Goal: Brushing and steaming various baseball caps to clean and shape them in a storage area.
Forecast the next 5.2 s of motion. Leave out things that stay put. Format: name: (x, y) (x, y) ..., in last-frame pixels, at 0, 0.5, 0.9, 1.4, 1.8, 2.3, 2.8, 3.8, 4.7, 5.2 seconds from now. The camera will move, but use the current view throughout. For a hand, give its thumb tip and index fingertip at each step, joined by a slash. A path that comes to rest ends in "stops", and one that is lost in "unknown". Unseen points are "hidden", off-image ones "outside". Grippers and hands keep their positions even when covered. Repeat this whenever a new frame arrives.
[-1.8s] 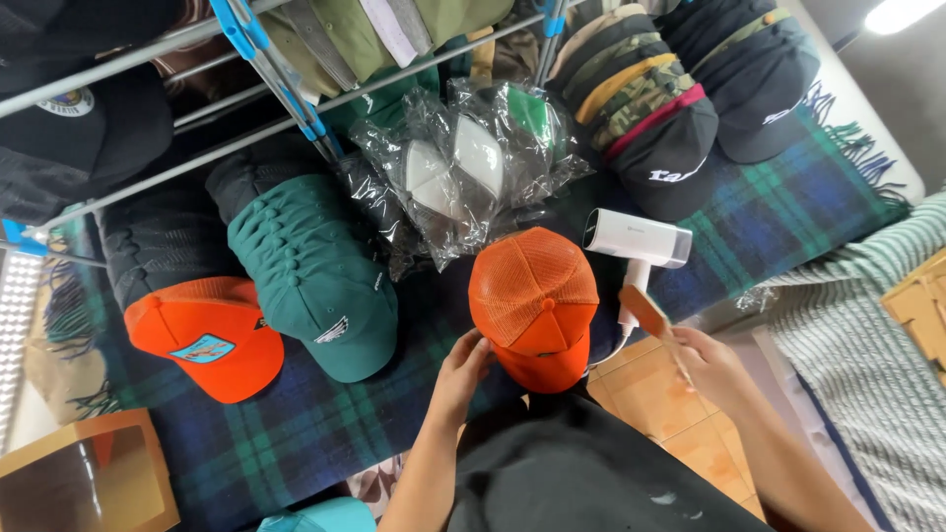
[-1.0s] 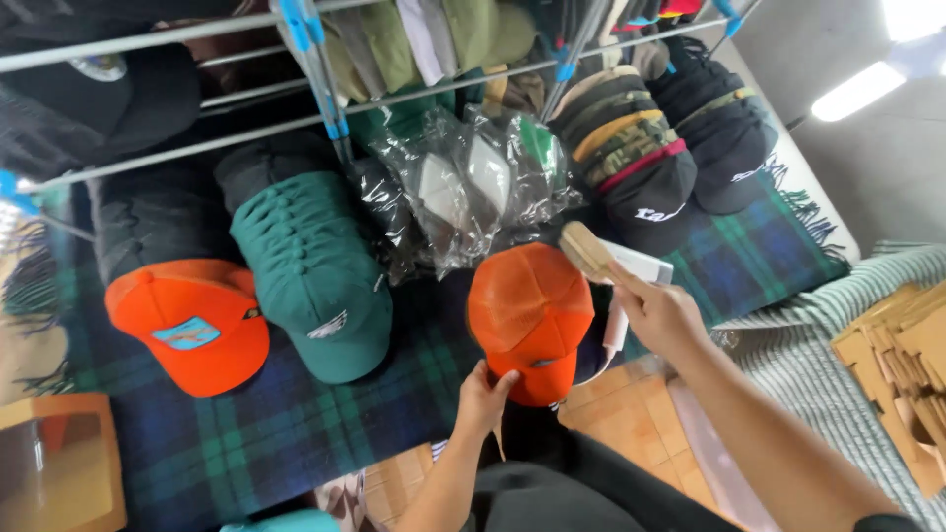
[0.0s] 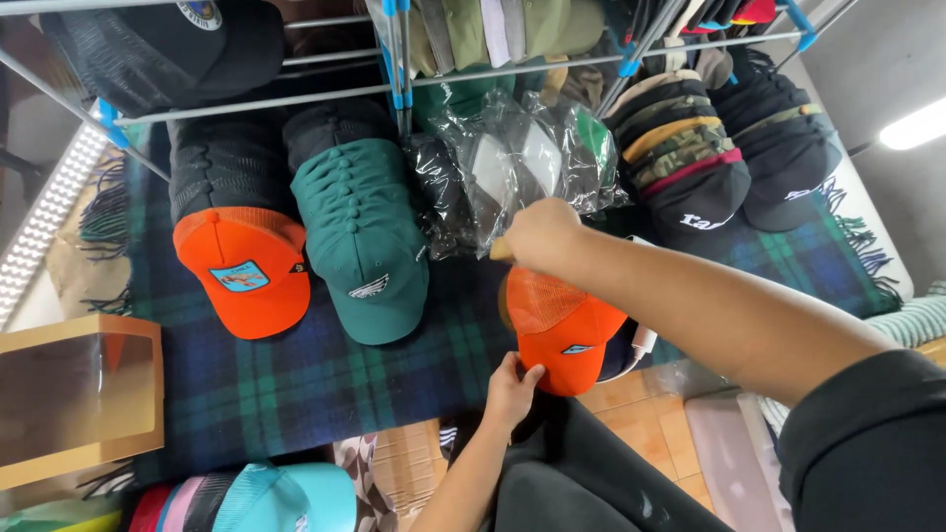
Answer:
wooden cap brush: (503, 248) (593, 218) (638, 358) (622, 244) (631, 306) (622, 257) (608, 253) (631, 281) (597, 371) (591, 370)
orange mesh trucker cap: (563, 324) (560, 309) (565, 309) (560, 303) (554, 307) (548, 312) (544, 315) (601, 292) stops
left hand: (542, 364)/(533, 362) (539, 364)/(530, 362) (542, 360)/(534, 359) (560, 356)/(544, 350) (566, 355)/(558, 355) (561, 361)/(558, 358) (596, 364)/(582, 369) (633, 280)/(626, 252) (629, 281)/(630, 249) (634, 280)/(633, 249)
right hand: (530, 261)/(537, 267) (611, 230)/(599, 225) (647, 387)/(650, 360) (644, 276)/(633, 258) (656, 330)/(639, 313) (648, 284)/(628, 267) (634, 276)/(620, 262) (636, 320)/(640, 295) (589, 405)/(601, 383) (584, 402)/(601, 380)

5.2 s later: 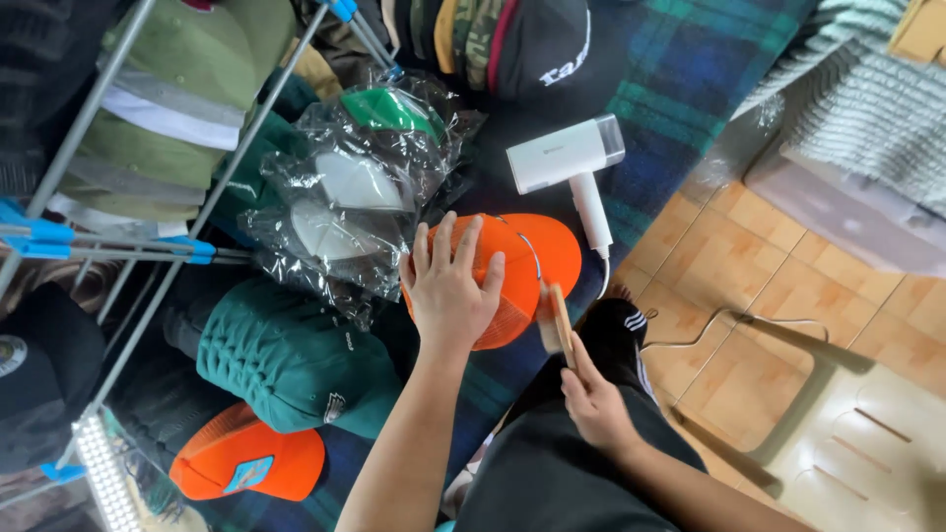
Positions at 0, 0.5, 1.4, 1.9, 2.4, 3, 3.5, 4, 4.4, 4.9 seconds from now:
wooden cap brush: (559, 325) (619, 267) (433, 322) (421, 333) (407, 272) (435, 376) (434, 385) (540, 355) (454, 371) (564, 341)
orange mesh trucker cap: (492, 278) (480, 279) (478, 294) (482, 299) (489, 315) (476, 317) (480, 325) (494, 322) (496, 311) (500, 317)
left hand: (497, 254)/(478, 218) (527, 254)/(476, 221) (477, 340)/(425, 344) (464, 365)/(434, 330) (415, 307)/(401, 273) (456, 384)/(434, 369) (471, 388)/(438, 385) (584, 353)/(546, 367) (485, 364)/(455, 371) (602, 328)/(571, 348)
right hand: (570, 363)/(576, 324) (645, 307)/(636, 275) (520, 281)/(485, 276) (519, 313)/(483, 204) (515, 314)/(486, 208) (410, 277)/(398, 281) (399, 287)/(389, 291) (444, 318)/(423, 336) stops

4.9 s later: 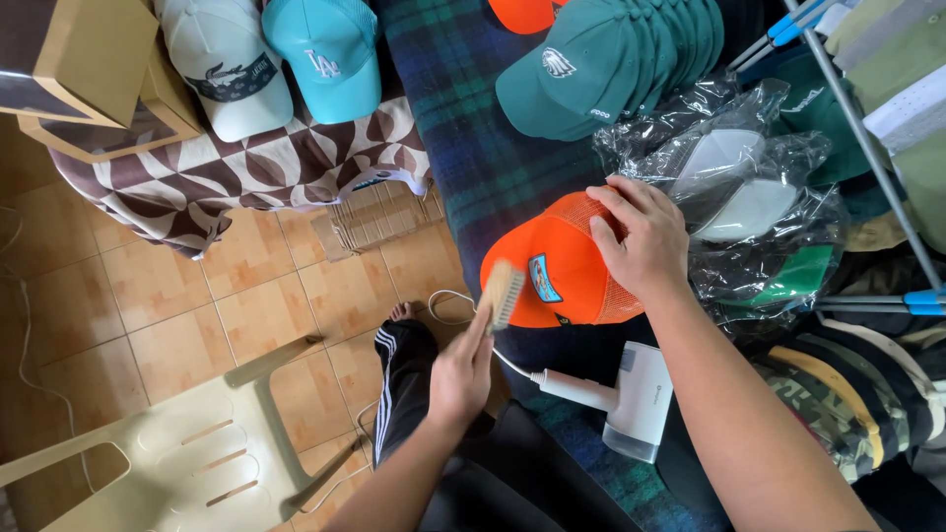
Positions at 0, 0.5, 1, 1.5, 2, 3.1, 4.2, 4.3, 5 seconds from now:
wooden cap brush: (497, 301) (527, 333) (528, 300) (530, 278) (591, 301) (502, 250) (501, 322) (484, 296) (437, 310)
left hand: (489, 340)/(487, 304) (524, 367)/(515, 325) (539, 336)/(519, 298) (562, 339)/(524, 293) (596, 366)/(586, 305) (503, 291)/(507, 245) (502, 375)/(502, 338) (486, 337)/(483, 297) (430, 345)/(422, 329)
right hand: (598, 216)/(592, 190) (602, 218)/(596, 194) (598, 216)/(592, 193) (600, 216)/(593, 192) (615, 209)/(598, 186) (621, 204)/(609, 186) (616, 203)/(609, 187) (617, 205)/(609, 186) (612, 492)/(595, 482)

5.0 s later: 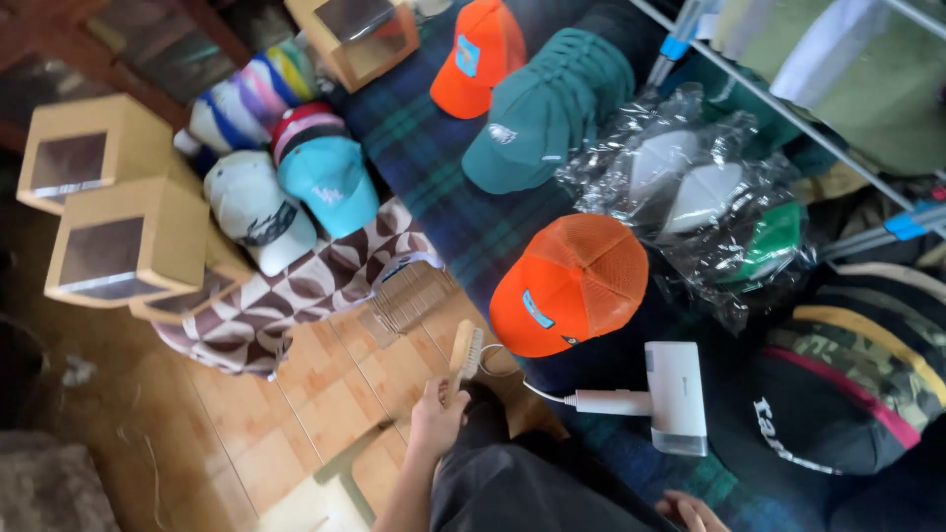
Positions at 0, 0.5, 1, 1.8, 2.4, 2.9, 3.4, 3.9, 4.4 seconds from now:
wooden cap brush: (461, 359) (516, 242) (505, 233) (521, 201) stops
white handheld steamer: (668, 398) (672, 396) (642, 386) (644, 297) (650, 290) (683, 225) (664, 219) (728, 246) (729, 336)
left hand: (463, 391)/(456, 380) (494, 262)/(495, 271) (491, 237)/(486, 234) (581, 239)/(605, 229) (583, 234)/(609, 226) (577, 233)/(607, 224) (575, 234)/(606, 219) (578, 239)/(607, 226) (579, 241)/(612, 226)
right hand: (679, 492)/(662, 487) (610, 392)/(608, 422) (577, 416)/(603, 426) (556, 357)/(621, 363) (568, 356)/(619, 352) (619, 312)/(679, 286) (616, 317)/(673, 273) (702, 310)/(732, 293) (680, 380)/(691, 370)

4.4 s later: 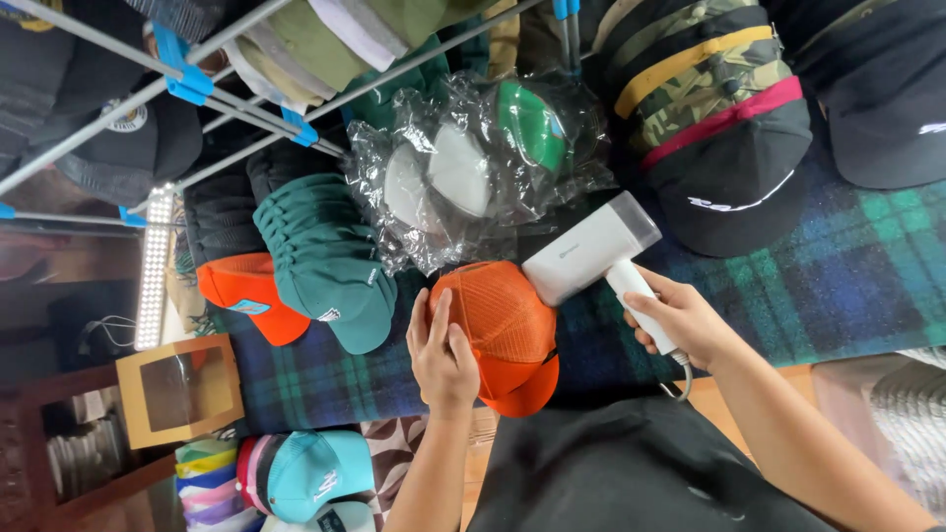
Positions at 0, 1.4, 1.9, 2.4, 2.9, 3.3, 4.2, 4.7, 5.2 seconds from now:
white handheld steamer: (596, 253) (518, 360) (601, 390) (521, 372) (531, 360) (548, 385) (449, 293) (390, 295) (343, 358)
orange mesh trucker cap: (497, 334) (484, 333) (481, 340) (482, 338) (483, 338) (485, 338) (502, 334) (486, 352) (506, 337)
left hand: (447, 329)/(447, 291) (455, 325)/(445, 286) (469, 362)/(448, 305) (453, 347)/(448, 301) (453, 357)/(440, 294) (447, 358)/(432, 297) (442, 369)/(406, 297) (406, 380)/(391, 311) (375, 408)/(345, 366)
right hand: (627, 295)/(626, 265) (530, 424)/(547, 389) (579, 437)/(597, 418) (509, 448)/(543, 416) (514, 441)/(557, 401) (530, 468)/(578, 435) (464, 359)/(480, 302) (431, 373)/(426, 302) (456, 348)/(454, 274)

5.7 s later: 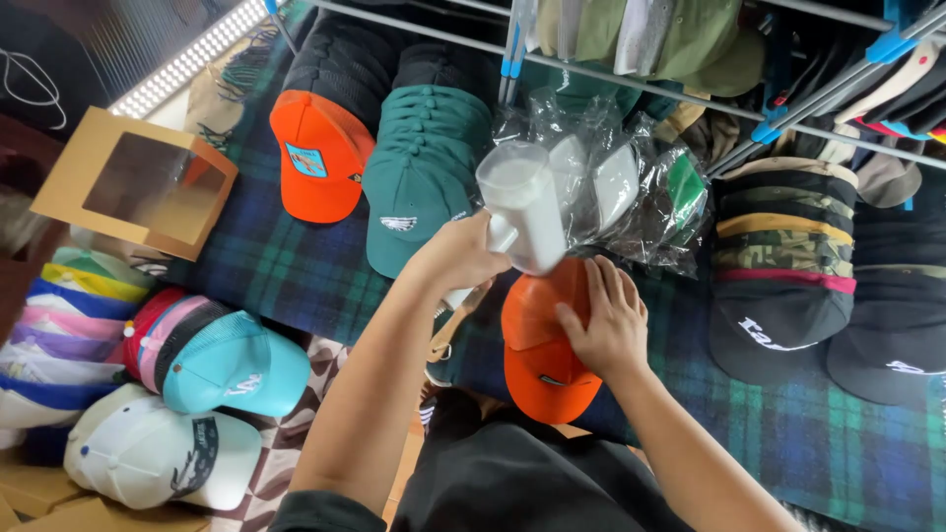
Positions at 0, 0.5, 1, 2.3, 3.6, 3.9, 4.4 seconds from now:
white handheld steamer: (520, 208) (467, 236) (446, 287) (509, 353) (530, 295) (530, 306) (478, 378)
left hand: (506, 268)/(496, 236) (457, 282)/(455, 280) (450, 329)/(444, 337) (548, 415)/(491, 375) (539, 375)/(499, 333) (549, 386)/(499, 345) (522, 435)/(473, 408)
right hand: (558, 308)/(591, 263) (574, 292)/(599, 260) (586, 288)/(611, 265) (562, 273)/(540, 258) (564, 271)/(552, 257) (566, 271)/(551, 258) (564, 267)/(543, 256)

